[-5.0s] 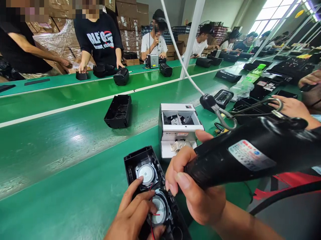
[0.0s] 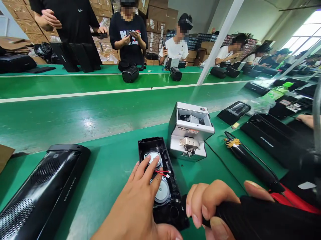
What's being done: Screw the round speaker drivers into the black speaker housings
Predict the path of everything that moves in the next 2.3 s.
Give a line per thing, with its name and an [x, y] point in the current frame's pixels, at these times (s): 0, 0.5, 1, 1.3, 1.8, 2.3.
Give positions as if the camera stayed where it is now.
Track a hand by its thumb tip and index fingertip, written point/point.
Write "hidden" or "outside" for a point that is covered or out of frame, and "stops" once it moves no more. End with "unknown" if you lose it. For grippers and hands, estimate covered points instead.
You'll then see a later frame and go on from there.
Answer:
black electric screwdriver: [261, 220] [261, 225] [255, 203] outside [269, 119] [317, 127]
black speaker housing: [160, 181] [160, 183] [170, 205] [170, 193] [166, 182] [158, 178]
left hand: outside/[161, 174] outside/[163, 172] [158, 214]/[164, 180] [127, 194]/[149, 188] [163, 198]/[164, 182] [160, 195]/[162, 179]
right hand: [223, 224]/[257, 187] [203, 214]/[223, 204] [198, 200]/[211, 179] [279, 162]/outside [211, 129]/[244, 103] [219, 132]/[267, 101]

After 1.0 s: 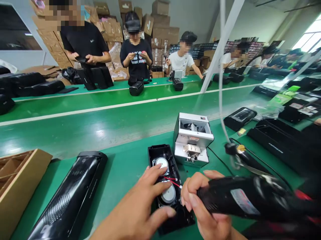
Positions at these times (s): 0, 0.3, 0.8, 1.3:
black electric screwdriver: [241, 198] outside [249, 129] [277, 136]
black speaker housing: [168, 187] [172, 187] [167, 176] [163, 176]
left hand: [166, 214]/[170, 184] [139, 196]/[158, 191] [170, 201]/[170, 186] [167, 199]/[169, 184]
right hand: [197, 197]/[206, 179] [253, 163]/[308, 139] [205, 137]/[229, 116] [211, 140]/[242, 116]

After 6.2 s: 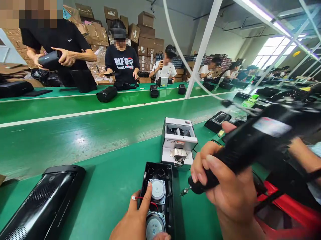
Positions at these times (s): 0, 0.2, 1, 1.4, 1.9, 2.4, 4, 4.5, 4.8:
black electric screwdriver: [248, 147] [244, 156] [277, 152] [210, 123] [240, 171] [221, 177] hidden [240, 143] [206, 128]
black speaker housing: hidden [158, 207] [159, 199] [158, 202] [158, 206] [159, 208] [159, 203] [157, 205] [155, 207]
right hand: [206, 156]/[223, 128] [201, 164]/[217, 135] [221, 149]/[258, 125] [182, 136]/[194, 125] [210, 173]/[229, 145] [182, 180]/[196, 156] unknown

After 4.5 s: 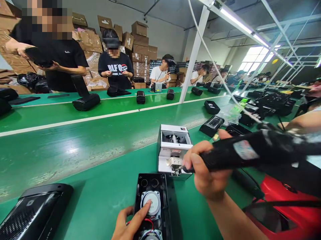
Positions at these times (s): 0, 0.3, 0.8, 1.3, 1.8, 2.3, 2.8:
black electric screwdriver: [238, 152] [203, 135] [225, 196] [212, 187] [199, 195] [265, 165] [211, 139]
black speaker housing: [154, 221] [152, 223] [150, 226] [149, 228] [148, 225] hidden hidden
right hand: [193, 154]/[222, 130] [179, 153]/[192, 131] [182, 207]/[199, 172] [171, 204]/[186, 170] [162, 218]/[167, 201] [202, 172]/[222, 145] [178, 151]/[192, 135]

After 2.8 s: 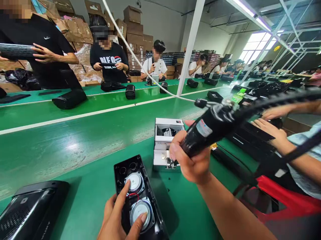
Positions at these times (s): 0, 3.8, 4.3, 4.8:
black speaker housing: [31, 213] outside outside outside

